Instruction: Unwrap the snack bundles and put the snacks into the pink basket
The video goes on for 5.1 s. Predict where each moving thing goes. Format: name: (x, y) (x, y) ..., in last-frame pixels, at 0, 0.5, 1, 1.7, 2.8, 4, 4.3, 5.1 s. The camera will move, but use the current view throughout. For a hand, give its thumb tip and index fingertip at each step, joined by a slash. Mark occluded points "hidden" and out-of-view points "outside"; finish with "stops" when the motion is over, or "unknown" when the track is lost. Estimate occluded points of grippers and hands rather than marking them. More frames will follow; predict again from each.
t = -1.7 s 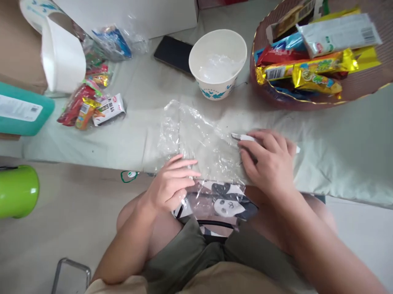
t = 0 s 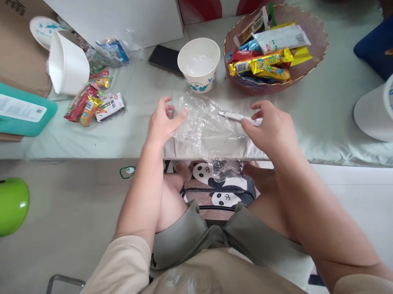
clear plastic wrap sheet: (208, 132) (206, 147) (200, 141) (188, 149) (176, 125) (180, 144) (191, 140) (183, 138)
left hand: (184, 114)/(174, 103) (183, 126)/(176, 100) (167, 133)/(175, 109) (158, 134)/(163, 101) unknown
right hand: (244, 121)/(248, 111) (248, 124)/(251, 123) (241, 119)/(243, 124) (224, 134)/(241, 135) (224, 170)/(212, 148) (215, 128)/(226, 128) (227, 112)/(237, 117) (225, 123)/(235, 102)

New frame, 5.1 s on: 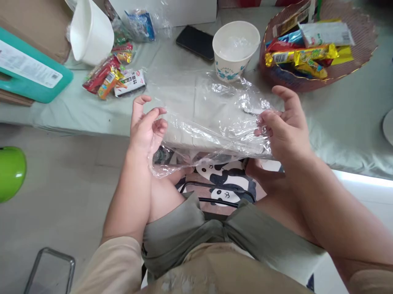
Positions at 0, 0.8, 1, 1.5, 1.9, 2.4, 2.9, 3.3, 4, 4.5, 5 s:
clear plastic wrap sheet: (209, 121) (209, 123) (213, 122) (226, 113) (216, 112) (222, 106) (219, 128) (221, 130) (229, 125) (219, 138) (228, 136)
left hand: (161, 109)/(149, 101) (169, 99)/(170, 107) (175, 101)/(177, 102) (197, 142)/(191, 138) (195, 145)/(214, 133) (177, 126)/(179, 121) (180, 118)/(180, 123) (179, 120)/(174, 123) (200, 143)/(199, 136) (190, 147)/(203, 134) (225, 134)/(223, 133)
right hand: (259, 110)/(272, 90) (264, 106)/(263, 92) (258, 121)/(264, 100) (238, 149)/(233, 135) (246, 155)/(229, 137) (267, 113)/(264, 120) (262, 112)/(264, 110) (263, 117)/(265, 103) (219, 145)/(211, 141) (236, 140)/(234, 142) (243, 139)/(245, 136)

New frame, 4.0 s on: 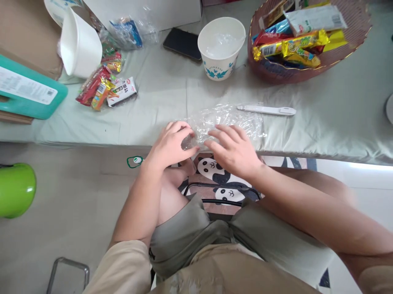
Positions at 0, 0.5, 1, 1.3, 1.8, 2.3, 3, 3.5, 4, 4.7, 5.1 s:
clear plastic wrap sheet: (222, 124) (213, 139) (220, 137) (220, 153) (227, 157) (211, 152) (217, 126) (214, 123) (212, 114) (221, 121) (216, 124)
left hand: (195, 146)/(194, 139) (181, 152)/(196, 136) (218, 135)/(216, 133) (210, 136)/(205, 142) (212, 151)/(215, 139) (199, 130)/(202, 131) (206, 137)/(206, 139) (198, 129)/(184, 141) (197, 126)/(195, 127) (203, 133)/(206, 136) (198, 126)/(201, 116)
right hand: (214, 146)/(205, 142) (230, 140)/(228, 142) (235, 139)/(237, 136) (231, 150)/(234, 149) (231, 154)/(241, 156) (220, 163)/(224, 164) (225, 121)/(230, 132) (233, 124)/(238, 105) (216, 140)/(205, 128) (232, 133)/(231, 123) (236, 123)/(240, 100)

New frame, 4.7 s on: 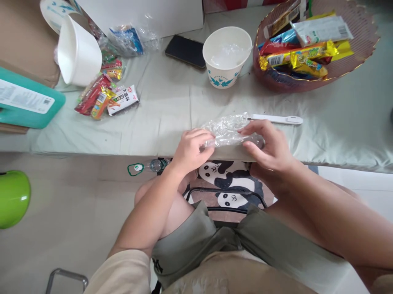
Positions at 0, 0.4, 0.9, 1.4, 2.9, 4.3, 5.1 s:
clear plastic wrap sheet: (228, 131) (223, 133) (220, 142) (236, 127) (230, 46) hidden hidden
clear plastic wrap sheet: (123, 100) (123, 100) (123, 100) (123, 100) (123, 100) (123, 100) (170, 105)
brown and white cocoa snack packet: (123, 100) (123, 100) (123, 100) (123, 100) (123, 100) (123, 100) (170, 105)
left hand: (210, 143)/(213, 146) (204, 135)/(207, 125) (206, 129)/(205, 123) (240, 136)/(228, 136) (217, 63)/(224, 60) (119, 113)/(125, 105) (130, 112)/(133, 120)
right hand: (241, 144)/(240, 134) (243, 132)/(248, 110) (232, 141)/(228, 142) (237, 134)/(236, 136) (250, 113)/(250, 104) (157, 125)/(152, 116) (167, 112)/(170, 109)

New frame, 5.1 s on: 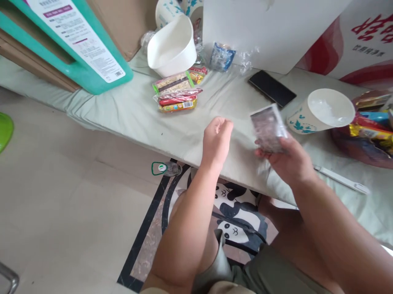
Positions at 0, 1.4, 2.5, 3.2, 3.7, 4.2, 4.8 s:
clear plastic wrap sheet: (269, 129) (328, 148) (298, 165) (305, 167) (297, 162) (299, 166) (290, 160)
brown and white cocoa snack packet: (269, 129) (329, 147) (297, 165) (302, 168) (282, 155) (288, 158) (285, 156)
white utility knife: (341, 180) (335, 159) (363, 177) (336, 163) stops
left hand: (233, 121)/(233, 130) (336, 150)/(322, 144) (290, 159)/(287, 151) (299, 162)/(296, 155) (271, 145)/(268, 140) (276, 157)/(279, 156) (246, 132)/(249, 133)
right hand: (270, 136)/(260, 131) (346, 167)/(328, 179) (318, 169)/(315, 156) (317, 168)/(315, 159) (337, 175)/(331, 171) (336, 183)/(329, 186) (342, 182)/(337, 185)

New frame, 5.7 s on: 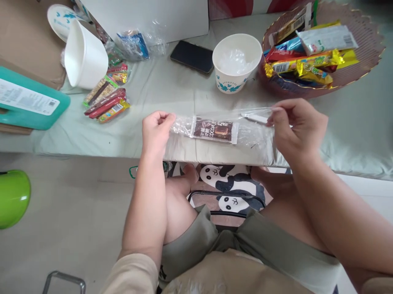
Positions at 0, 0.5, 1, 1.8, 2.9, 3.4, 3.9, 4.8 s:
clear plastic wrap sheet: (221, 132) (223, 121) (201, 125) (191, 126) (192, 126) (199, 136) (204, 136) (210, 146)
brown and white cocoa snack packet: (214, 130) (213, 133) (211, 134) (207, 136) (207, 136) (207, 136) (201, 147) (236, 116)
left hand: (175, 115)/(171, 120) (173, 96)/(177, 111) (160, 105)/(162, 113) (134, 106)/(133, 107) (191, 167)/(190, 171) (194, 180)/(181, 191) (188, 130)/(194, 128) (188, 131)/(197, 123)
right hand: (276, 109)/(270, 113) (276, 87)/(272, 81) (238, 121)/(229, 110) (236, 118)/(223, 98) (239, 148)/(235, 150) (249, 134)/(249, 136) (221, 145)/(202, 137) (233, 136)/(226, 110)

